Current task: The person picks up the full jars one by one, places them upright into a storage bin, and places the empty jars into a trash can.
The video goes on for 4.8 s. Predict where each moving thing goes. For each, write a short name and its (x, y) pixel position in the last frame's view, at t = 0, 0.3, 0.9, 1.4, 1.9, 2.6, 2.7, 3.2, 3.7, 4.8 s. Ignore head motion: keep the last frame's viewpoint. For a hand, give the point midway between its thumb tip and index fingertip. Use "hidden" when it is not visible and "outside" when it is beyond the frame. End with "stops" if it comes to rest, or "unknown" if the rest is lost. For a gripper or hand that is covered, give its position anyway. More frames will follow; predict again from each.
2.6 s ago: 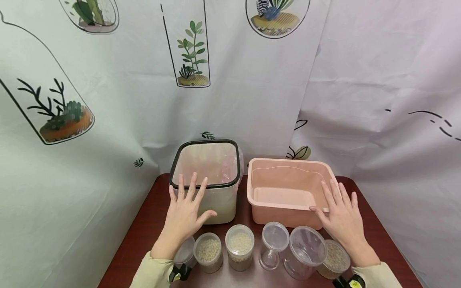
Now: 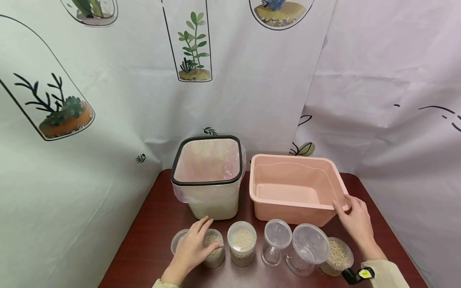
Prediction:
small clear jar of pale grains: (212, 249) (212, 249) (212, 249) (214, 248) (216, 246) (212, 233) (213, 229) (219, 220) (232, 210) (265, 191)
left hand: (214, 236) (216, 239) (219, 246) (218, 247) (218, 244) (212, 229) (212, 226) (218, 215) (233, 205) (267, 189)

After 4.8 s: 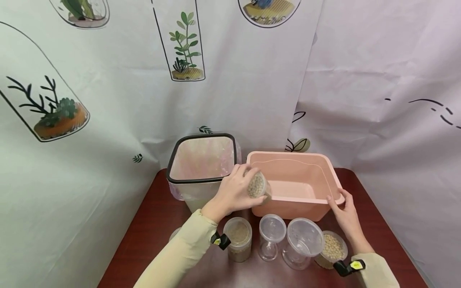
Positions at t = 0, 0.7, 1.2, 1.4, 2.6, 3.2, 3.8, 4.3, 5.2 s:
small clear jar of pale grains: (258, 187) (264, 179) (264, 178) (266, 178) (269, 185) (269, 191) (264, 192) stops
left hand: (260, 185) (265, 176) (267, 174) (269, 174) (271, 185) (267, 190) (271, 181) (269, 181) (259, 191)

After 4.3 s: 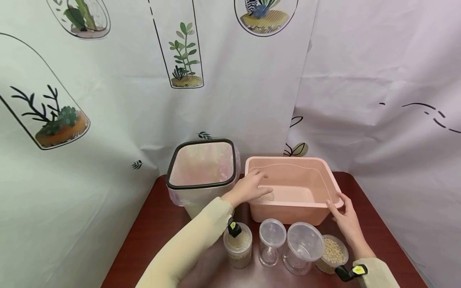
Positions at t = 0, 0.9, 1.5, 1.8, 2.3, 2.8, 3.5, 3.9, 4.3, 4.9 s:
left hand: (268, 185) (258, 195) (250, 206) (245, 211) (241, 223) (240, 235) (241, 245) (241, 244) (241, 243) (238, 237)

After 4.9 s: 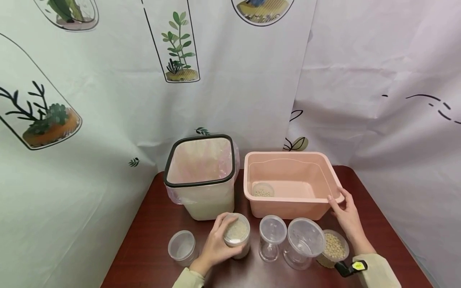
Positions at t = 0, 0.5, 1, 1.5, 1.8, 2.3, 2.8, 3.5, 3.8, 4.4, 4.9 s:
tall clear jar of rice: (238, 235) (237, 229) (238, 221) (239, 209) (240, 202) (247, 193) (257, 186) (266, 179) (268, 175) (276, 172) (281, 175)
left hand: (238, 235) (237, 228) (238, 220) (239, 208) (240, 200) (247, 190) (257, 181) (265, 172) (268, 168) (277, 166) (282, 169)

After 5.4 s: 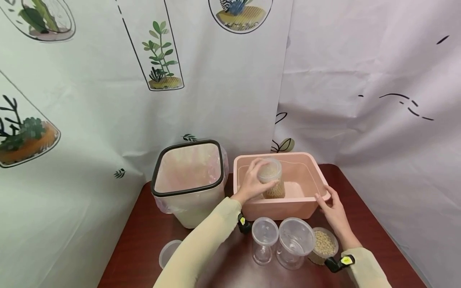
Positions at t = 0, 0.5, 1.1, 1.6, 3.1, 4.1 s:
tall clear jar of rice: (272, 178) (275, 181) (276, 186) (277, 190) stops
left hand: (272, 173) (274, 179) (278, 189) (276, 191) (275, 188) (326, 223)
right hand: (321, 191) (321, 191) (322, 191) (321, 191) (328, 194) (344, 203)

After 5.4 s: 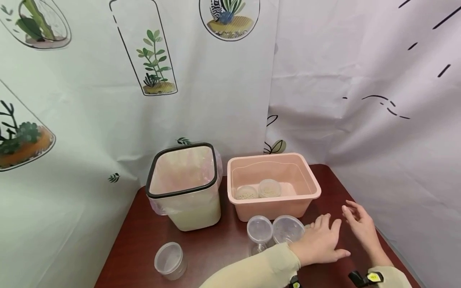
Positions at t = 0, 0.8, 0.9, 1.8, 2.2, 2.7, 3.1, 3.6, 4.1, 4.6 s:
wide clear jar of soybeans: (313, 239) (313, 239) (313, 239) (315, 241) (315, 242) (326, 247) (330, 239) (330, 219) (323, 205) (320, 194)
left hand: (346, 242) (338, 244) (337, 243) (326, 246) (326, 245) (332, 251) (337, 244) (337, 224) (330, 207) (325, 193)
right hand: (347, 208) (347, 210) (347, 210) (344, 208) (344, 208) (349, 206) (353, 204) (355, 203) (350, 200) (338, 194)

